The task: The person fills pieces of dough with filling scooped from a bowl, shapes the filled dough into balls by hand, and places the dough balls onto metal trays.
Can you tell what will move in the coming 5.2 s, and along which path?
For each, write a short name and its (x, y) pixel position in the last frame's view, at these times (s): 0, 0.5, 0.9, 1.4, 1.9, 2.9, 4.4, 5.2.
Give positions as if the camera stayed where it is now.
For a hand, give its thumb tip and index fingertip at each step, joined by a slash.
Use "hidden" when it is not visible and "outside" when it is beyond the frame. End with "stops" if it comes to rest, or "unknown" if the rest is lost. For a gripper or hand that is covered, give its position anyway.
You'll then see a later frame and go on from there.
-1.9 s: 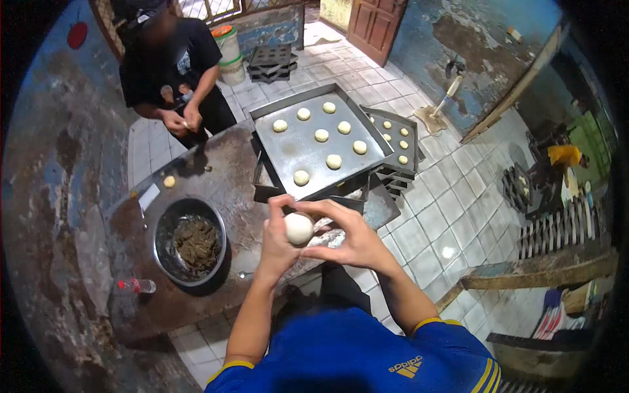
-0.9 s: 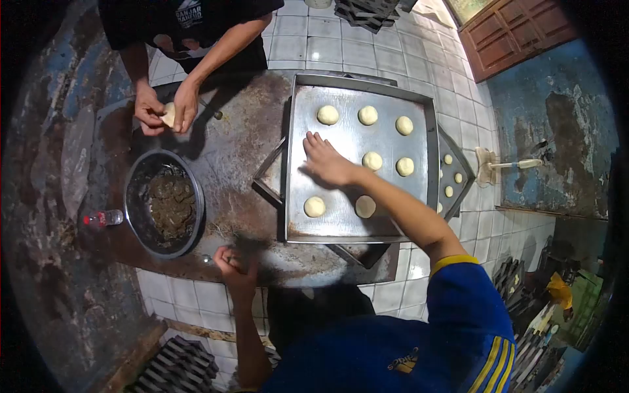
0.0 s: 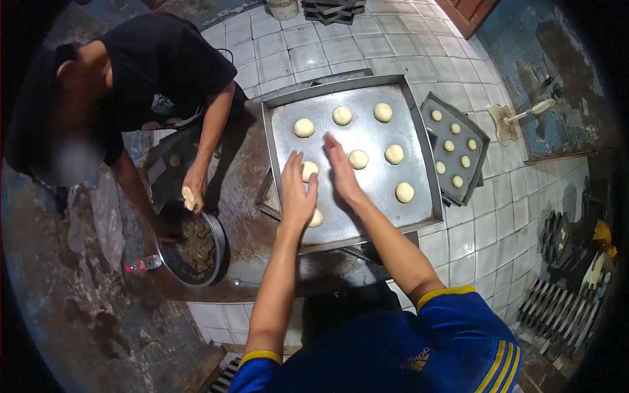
grey-green cloth rag: hidden hidden hidden (386, 281) (386, 281) (403, 280) outside outside
left hand: (312, 173)/(296, 153) (330, 182)/(316, 156) (330, 225)/(312, 200) (290, 349)/(276, 331) (367, 363)/(375, 350) (396, 282)/(400, 278) outside outside
right hand: (334, 149)/(328, 136) (495, 220)/(478, 199) (491, 284)/(482, 265) outside/(421, 387) outside/(439, 389) (429, 325)/(428, 315) outside outside

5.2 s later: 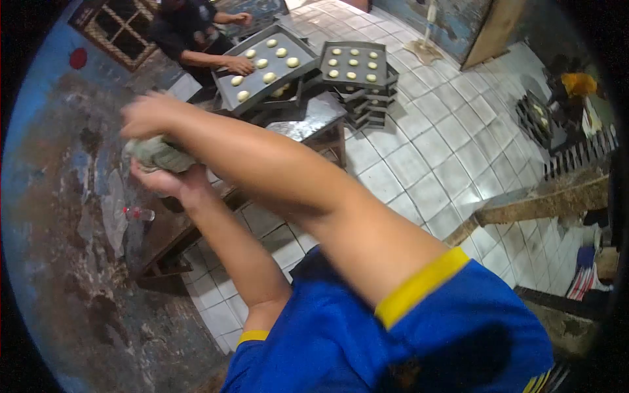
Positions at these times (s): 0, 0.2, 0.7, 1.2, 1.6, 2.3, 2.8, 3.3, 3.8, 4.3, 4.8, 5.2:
grey-green cloth rag: (157, 154) (194, 154) (269, 134) (286, 138) (329, 130) hidden hidden (235, 131) (235, 131) hidden hidden hidden
square metal baking tray: hidden hidden hidden hidden hidden hidden hidden hidden hidden (270, 100) (257, 82) (257, 82)
left hand: (132, 153)/(146, 124) (177, 144)/(184, 135) (278, 141)/(261, 125) (282, 144)/(286, 141) (324, 135)/(323, 125) (283, 149)/(283, 147) (247, 114)/(244, 116) (251, 265)/(252, 264) (247, 269)/(246, 268) (231, 172)/(232, 172) (247, 95)/(248, 94) (271, 86)/(270, 83)
right hand: (121, 128)/(123, 130) (200, 151)/(194, 143) (275, 128)/(260, 131) (288, 145)/(301, 127) (335, 137)/(338, 129) (332, 128)/(338, 135) (314, 59)/(314, 59) (150, 207)/(140, 208) (151, 228)/(149, 225) (274, 96)/(276, 94) (280, 76)/(274, 76) (284, 78)/(282, 82)

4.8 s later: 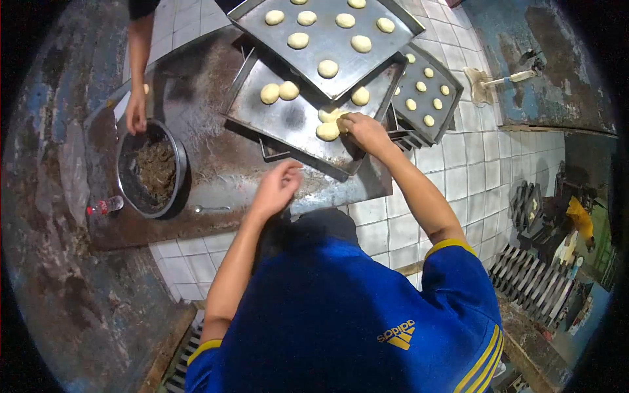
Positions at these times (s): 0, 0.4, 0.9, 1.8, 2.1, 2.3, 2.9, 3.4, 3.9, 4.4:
pale dough ball: (342, 122) (351, 144) (326, 142) (153, 218) (152, 221) (147, 233) (137, 216) (127, 192) (128, 206) (134, 195)
left hand: (299, 177)/(299, 166) (330, 133)/(330, 122) (300, 107)/(324, 114) (131, 226)/(124, 213) (129, 221)/(129, 215) (129, 232)/(131, 228) (119, 219)/(118, 214) (113, 205)/(110, 193) (105, 234)/(104, 207) (106, 224)/(108, 208)
right hand: (352, 130)/(344, 122) (356, 140)/(349, 135) (325, 153)/(320, 135) (99, 216)/(107, 208) (129, 168)/(121, 151) (143, 164)/(136, 154) (120, 158)/(122, 152) (103, 213)/(92, 209) (94, 234)/(92, 218) (95, 230)/(89, 189)

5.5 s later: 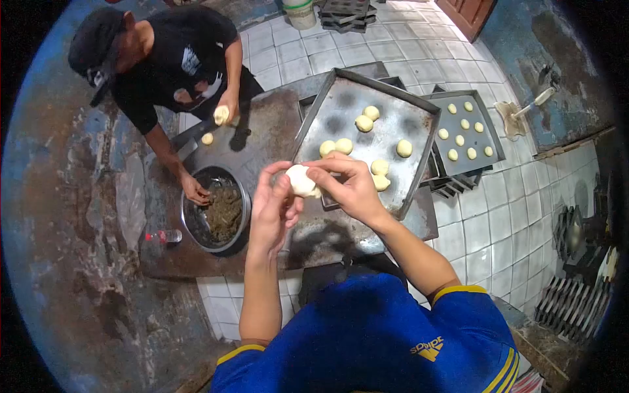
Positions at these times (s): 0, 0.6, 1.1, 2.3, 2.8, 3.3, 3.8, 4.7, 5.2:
pale dough ball: (302, 181) (299, 190) (317, 204) (351, 172) stops
pale dough ball: (404, 148) (404, 148) (404, 148) (403, 147) (357, 171) (251, 199) (211, 243) (200, 250) (195, 238)
left hand: (289, 178)/(291, 171) (344, 174)/(298, 138) (331, 188)/(313, 168) (309, 233)/(291, 217) (325, 165)/(335, 165) (212, 189)/(228, 186) (204, 242)/(200, 232) (196, 249)/(197, 245) (188, 241)/(183, 229)
right hand: (311, 180)/(305, 165) (333, 190)/(322, 167) (342, 208)/(336, 174) (400, 149)/(395, 138) (356, 173)/(352, 164) (227, 182)/(230, 185) (179, 230)/(188, 227) (216, 205)/(218, 199) (182, 238)/(190, 227)

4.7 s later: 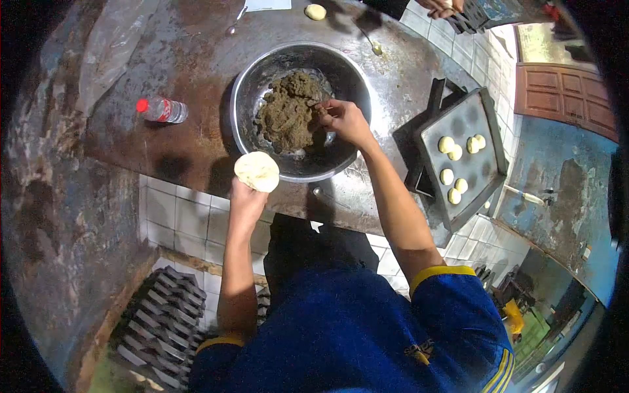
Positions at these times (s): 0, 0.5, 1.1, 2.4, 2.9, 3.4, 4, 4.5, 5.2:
pale dough ball: (257, 172) (309, 176) (374, 196) (505, 217) (485, 189) (474, 182) stops
pale dough ball: (461, 186) (461, 186) (461, 186) (461, 186) (461, 186) (461, 186) (478, 204) (471, 184) (337, 186)
left hand: (270, 179)/(269, 169) (329, 190)/(324, 161) (383, 213)/(382, 178) (511, 223)/(523, 200) (484, 198)/(492, 173) (468, 221)/(475, 212) (467, 214)/(467, 205) (490, 173)/(480, 178) (359, 197)/(351, 172)
right hand: (322, 119)/(322, 109) (320, 180)/(305, 148) (399, 224)/(389, 176) (520, 247)/(528, 227) (488, 193)/(492, 184) (486, 183)/(491, 172) (489, 214)/(485, 205) (489, 190)/(485, 188) (353, 138)/(354, 127)

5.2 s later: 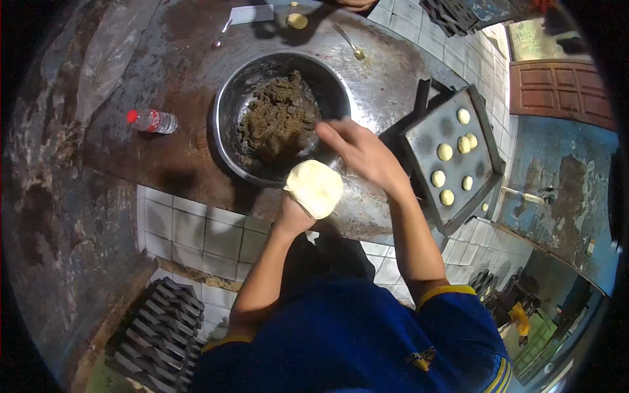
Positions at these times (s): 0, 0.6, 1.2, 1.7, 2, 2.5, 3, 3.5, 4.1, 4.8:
pale dough ball: (314, 189) (242, 181) (254, 165) (256, 161) (274, 149) (326, 181) (342, 204) (343, 200) (389, 198) (493, 201)
left hand: (333, 197)/(323, 172) (254, 177)/(245, 168) (277, 167)/(263, 157) (272, 168)/(260, 160) (291, 161)/(279, 143) (341, 218)/(339, 173) (354, 237)/(354, 191) (365, 232)/(364, 209) (418, 225)/(414, 187) (531, 226)/(534, 204)
right hand: (320, 136)/(325, 128) (296, 99)/(302, 87) (295, 105)/(301, 96) (293, 140)/(285, 128) (302, 195)/(277, 163) (332, 231)/(340, 185) (347, 265)/(359, 191) (382, 258)/(382, 193) (437, 230)/(427, 200) (501, 221)/(504, 199)

